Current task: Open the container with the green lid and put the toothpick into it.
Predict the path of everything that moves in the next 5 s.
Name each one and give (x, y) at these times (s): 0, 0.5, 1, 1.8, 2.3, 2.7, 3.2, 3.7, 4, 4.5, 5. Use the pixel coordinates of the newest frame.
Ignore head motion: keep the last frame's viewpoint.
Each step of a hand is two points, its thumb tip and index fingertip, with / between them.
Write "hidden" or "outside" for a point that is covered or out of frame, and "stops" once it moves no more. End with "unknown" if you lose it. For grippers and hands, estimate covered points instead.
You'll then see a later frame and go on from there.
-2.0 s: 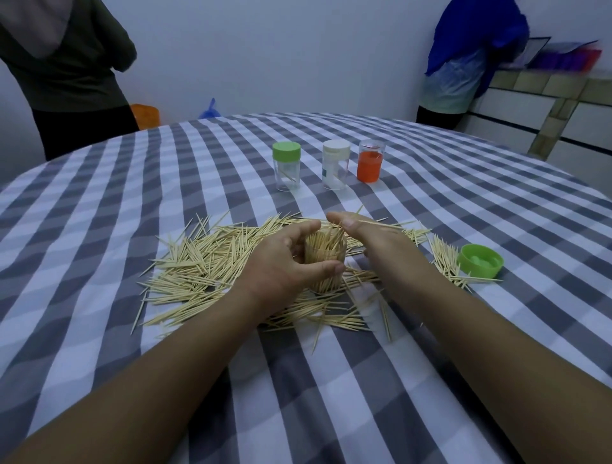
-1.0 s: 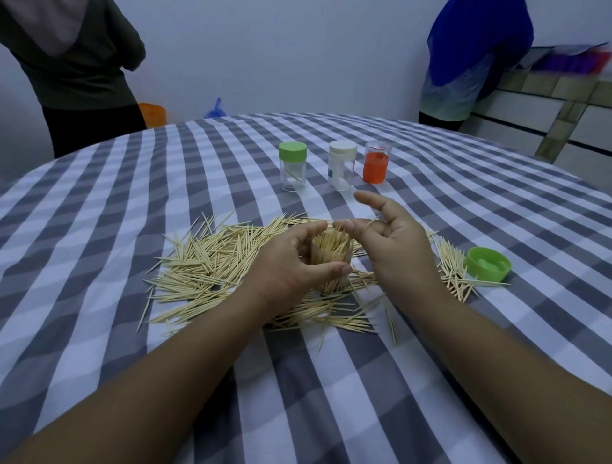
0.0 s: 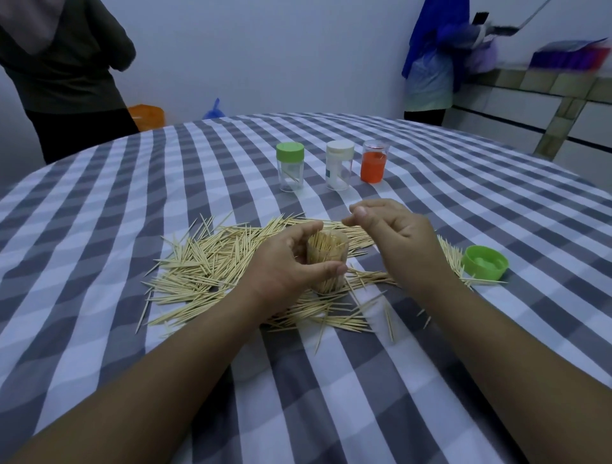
small bunch of toothpicks: hidden hidden (356, 244) (366, 199) (347, 212) hidden hidden hidden hidden hidden hidden
left hand: (352, 274)/(325, 223) (339, 267)/(317, 220) (345, 269)/(320, 219) (347, 270)/(324, 219) (336, 270)/(325, 226) (340, 267)/(323, 219) (346, 266)/(322, 218) (344, 269)/(322, 219) stops
right hand: (355, 207)/(341, 218) (379, 234)/(363, 212) (374, 240)/(361, 235) (359, 197)/(351, 193) (331, 217)/(326, 206) (329, 220)/(317, 213) (330, 224)/(321, 222) (333, 224)/(330, 218) (319, 235)/(311, 243) (366, 286)/(348, 237) (357, 267)/(340, 225)

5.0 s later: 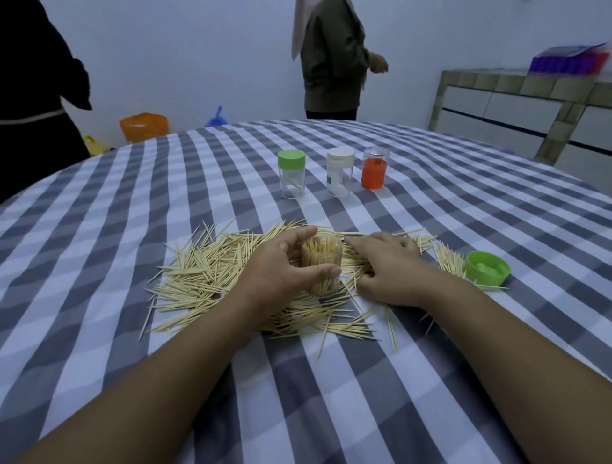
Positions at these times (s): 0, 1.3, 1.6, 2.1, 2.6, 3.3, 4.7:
small bunch of toothpicks: hidden (365, 225) (369, 207) (359, 209) (336, 244) hidden hidden
right hand: (359, 274)/(341, 231) (361, 228)/(355, 240) (356, 210)/(352, 207) (341, 214)/(334, 215) (341, 217)/(339, 215) (321, 237)/(316, 242) (345, 255)/(336, 253)

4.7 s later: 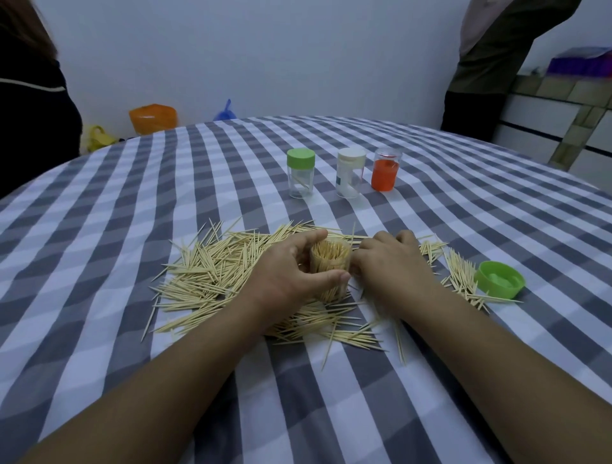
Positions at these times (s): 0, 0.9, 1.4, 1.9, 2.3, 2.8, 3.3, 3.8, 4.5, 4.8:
small bunch of toothpicks: hidden (388, 206) (349, 248) hidden hidden hidden hidden hidden hidden hidden
right hand: (353, 260)/(343, 257) (390, 190)/(380, 187) (349, 219)/(354, 191) (339, 232)/(334, 208) (335, 234)/(318, 235) (335, 242)/(325, 240) (367, 272)/(349, 235) (370, 262)/(356, 240) (418, 282)/(390, 251) (405, 268)/(394, 272)

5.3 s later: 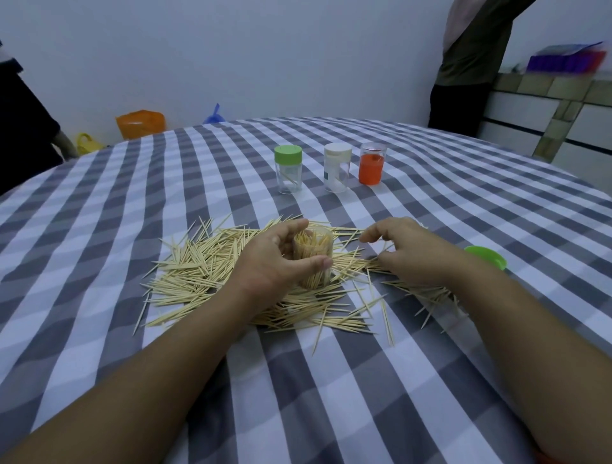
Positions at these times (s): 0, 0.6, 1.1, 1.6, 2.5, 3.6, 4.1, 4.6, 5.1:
small bunch of toothpicks: hidden (346, 262) (371, 241) (368, 218) (331, 232) hidden hidden hidden hidden
left hand: (332, 262)/(309, 217) (333, 263)/(310, 217) (331, 262)/(310, 217) (339, 267)/(315, 220) (345, 273)/(321, 223) (337, 271)/(330, 233) (342, 271)/(323, 223) (343, 270)/(320, 220) (333, 264)/(310, 217)
right hand: (371, 250)/(353, 236) (355, 259)/(342, 255) (381, 242)/(374, 249) (361, 212)/(353, 216) (339, 206)/(337, 194) (317, 222)/(314, 241) (324, 229)/(327, 240) (330, 233)/(333, 232) (393, 272)/(362, 250)

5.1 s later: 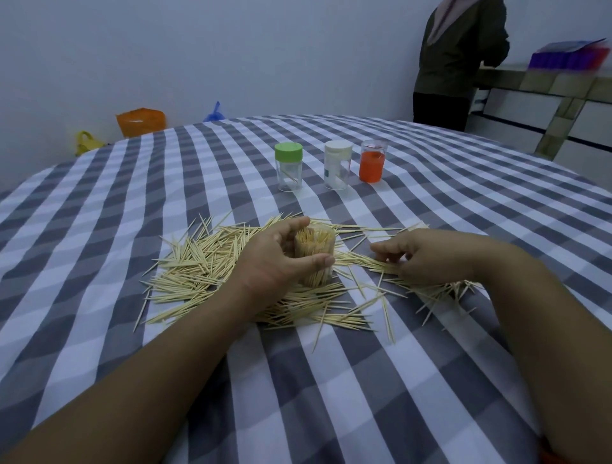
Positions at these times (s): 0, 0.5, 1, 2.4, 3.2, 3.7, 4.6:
open clear toothpick container: (315, 255) (315, 254) (314, 255) (315, 255) (319, 256) (328, 261) (325, 259)
small bunch of toothpicks: hidden hidden hidden (349, 258) (371, 225) (376, 186) (335, 231)
left hand: (334, 261)/(310, 215) (337, 262)/(312, 215) (337, 262)/(312, 216) (335, 262)/(312, 215) (341, 266)/(316, 217) (346, 272)/(324, 222) (346, 270)/(324, 220)
right hand: (394, 270)/(362, 248) (392, 278)/(369, 260) (380, 279)/(364, 253) (358, 257)/(363, 262) (365, 223)/(357, 229) (369, 185)/(360, 184) (346, 202)/(337, 184)

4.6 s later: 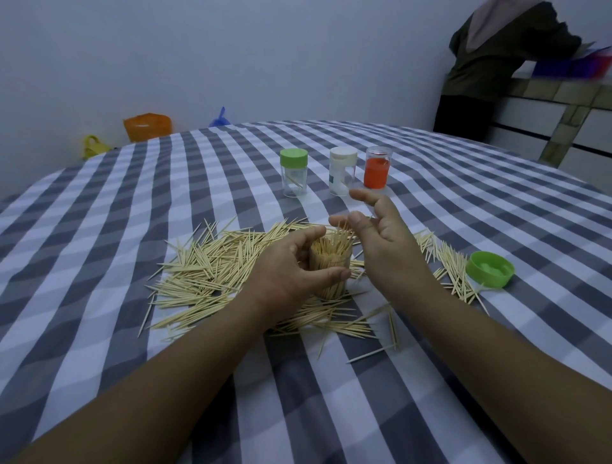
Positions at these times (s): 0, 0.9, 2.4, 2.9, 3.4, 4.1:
open clear toothpick container: (330, 266) (330, 268) (310, 256) stops
small bunch of toothpicks: hidden hidden hidden hidden (337, 290) (362, 247)
left hand: (351, 277)/(329, 226) (352, 279)/(332, 230) (329, 264)/(310, 220) stops
right hand: (351, 209)/(343, 190) (333, 227)/(324, 224) (351, 260)/(339, 254) (323, 310)/(319, 287) (350, 283)/(339, 284) (363, 246)/(362, 259)

